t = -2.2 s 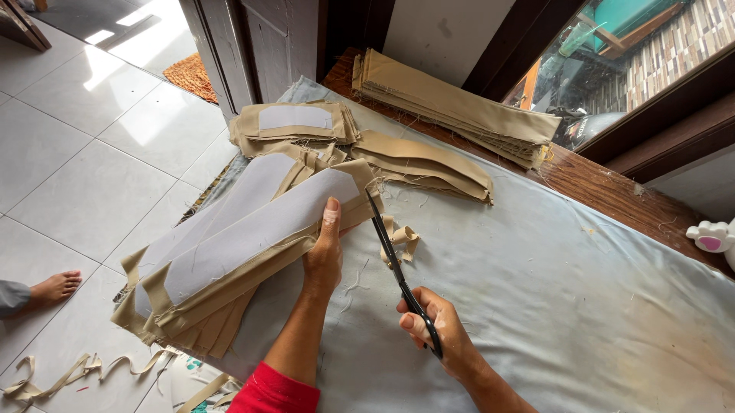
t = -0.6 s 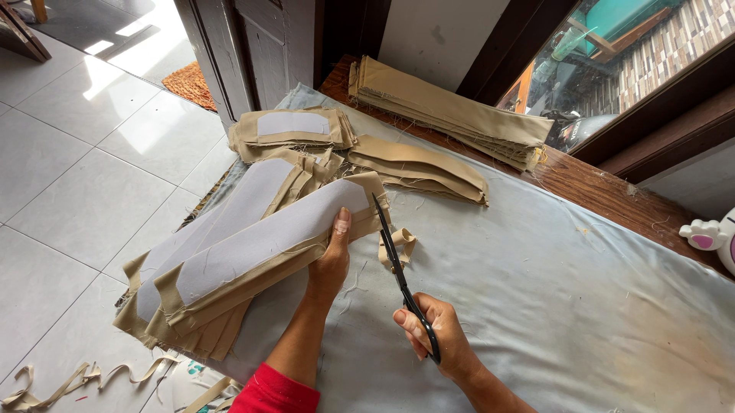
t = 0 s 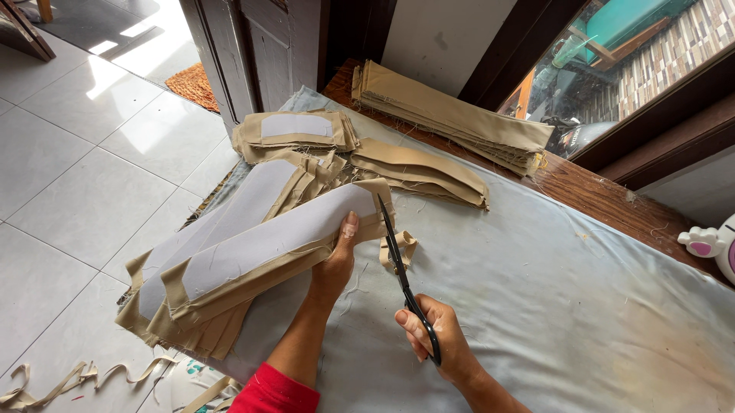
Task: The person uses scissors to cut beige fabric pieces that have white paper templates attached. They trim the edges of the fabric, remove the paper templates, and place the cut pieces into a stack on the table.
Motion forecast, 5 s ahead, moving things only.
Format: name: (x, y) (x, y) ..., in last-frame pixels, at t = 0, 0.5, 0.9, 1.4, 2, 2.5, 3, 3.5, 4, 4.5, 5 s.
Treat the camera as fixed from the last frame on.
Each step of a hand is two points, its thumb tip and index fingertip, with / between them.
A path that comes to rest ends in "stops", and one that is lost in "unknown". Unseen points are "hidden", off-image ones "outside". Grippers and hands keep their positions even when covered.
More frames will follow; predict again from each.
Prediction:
black scissors: (402, 275) (402, 274) (402, 274) (404, 275) (396, 281) (395, 284) (392, 286) (391, 289) (393, 289) (398, 222) (411, 228)
beige fabric piece with white template: (277, 244) (279, 243) (279, 244) (278, 244) (268, 233) (269, 235) (265, 236) (264, 236) (264, 241) (372, 330) (307, 294)
left hand: (360, 225)/(351, 214) (362, 226)/(353, 214) (361, 226)/(353, 216) (358, 227)/(352, 209) (330, 247)/(328, 230) (332, 251)/(332, 235) (326, 254)/(327, 238) (320, 255)/(322, 239) (328, 260)/(333, 248) (381, 378)/(396, 356) (318, 298)/(312, 276)
right hand: (398, 319)/(413, 332) (397, 318)/(411, 331) (397, 321)/(411, 333) (398, 321)/(412, 332) (400, 335)/(409, 337) (399, 337)/(409, 340) (395, 339)/(408, 344) (393, 341)/(408, 347) (395, 342)/(414, 351) (377, 275)/(386, 270) (355, 276)/(370, 285)

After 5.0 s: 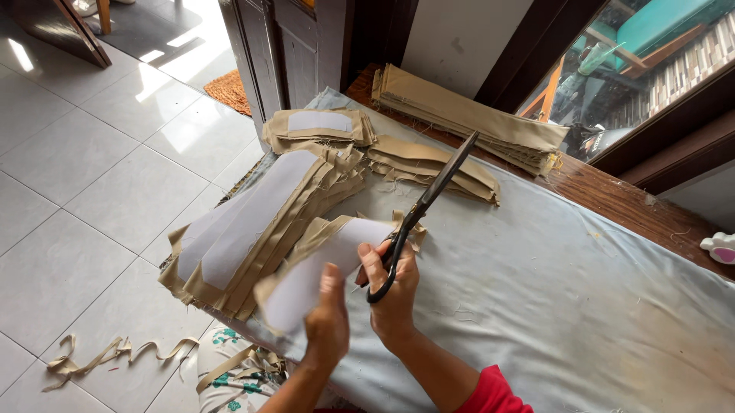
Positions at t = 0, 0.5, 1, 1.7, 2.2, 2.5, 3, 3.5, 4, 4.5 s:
black scissors: (418, 212) (440, 201) (396, 253) (373, 277) (371, 279) (372, 280) (375, 279) (376, 276) (390, 269) (385, 275)
beige fabric piece with white template: (322, 270) (299, 279) (300, 251) (307, 261) (307, 263) (307, 263) (309, 263) (292, 252) (295, 230) (291, 224)
left hand: (331, 274)/(327, 257) (337, 305)/(337, 290) (308, 244)/(331, 215) (317, 249)/(316, 237) (313, 249)/(364, 232) (315, 249)/(369, 233) (321, 251)/(323, 237) (317, 231)/(331, 211) (328, 224)/(343, 208) (319, 229)/(336, 219)
right hand: (365, 253)/(379, 264) (392, 232)/(400, 236) (386, 302)/(383, 305) (368, 324)/(373, 334) (364, 326)/(367, 334) (366, 324)/(367, 334) (367, 322)/(373, 336) (377, 325)/(380, 336) (391, 316)/(389, 324) (381, 322)/(394, 333)

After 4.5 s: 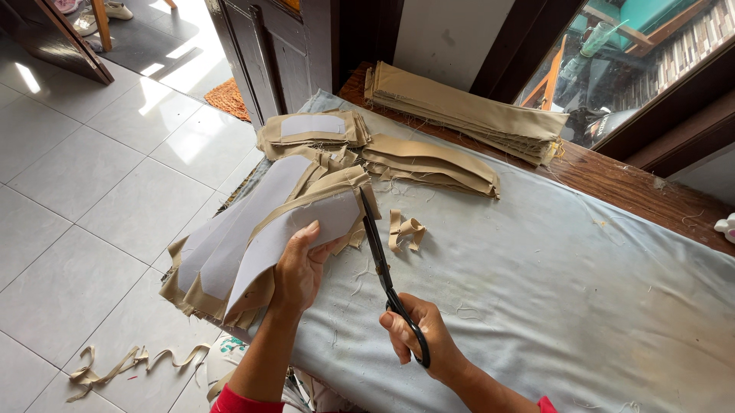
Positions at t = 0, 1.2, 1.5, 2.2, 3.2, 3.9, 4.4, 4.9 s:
black scissors: (385, 275) (391, 278) (389, 280) (418, 254) (460, 215) (447, 197) (450, 128) (417, 170)
beige fabric piece with white template: (287, 229) (298, 244) (296, 246) (310, 267) (347, 291) (339, 248) (332, 201) (342, 175)
left hand: (315, 233)/(332, 222) (334, 255)/(339, 248) (332, 255)/(335, 245) (345, 279)/(355, 272) (345, 269)/(365, 244) (377, 309)/(402, 261) (330, 193)/(369, 182) (365, 224)/(369, 218)
right hand: (382, 324)/(397, 334) (387, 317)/(396, 336) (384, 318)/(395, 339) (412, 288)/(405, 301) (443, 252)/(440, 264) (409, 249)/(419, 245) (397, 185)/(410, 183) (385, 220)/(398, 219)

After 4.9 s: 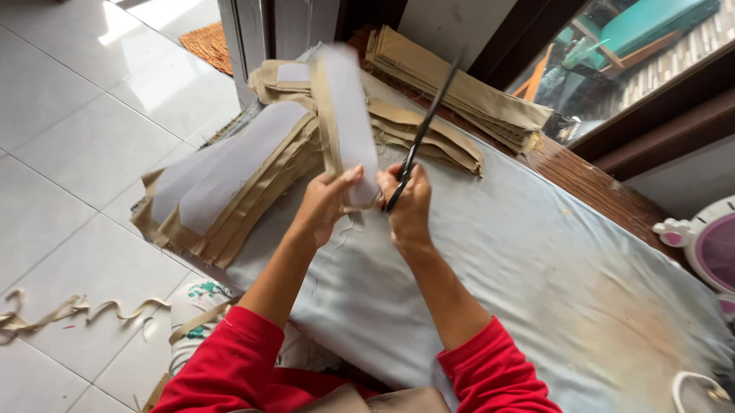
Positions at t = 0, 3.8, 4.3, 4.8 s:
black scissors: (420, 133) (417, 179) (416, 181) (446, 148)
beige fabric piece with white template: (345, 126) (361, 156) (359, 159) (384, 158)
left hand: (362, 178)/(363, 176) outside outside (346, 230)/(339, 219)
right hand: (382, 179)/(393, 180) (383, 205)/(388, 204) (386, 205)/(390, 206) (414, 185)/(419, 185)

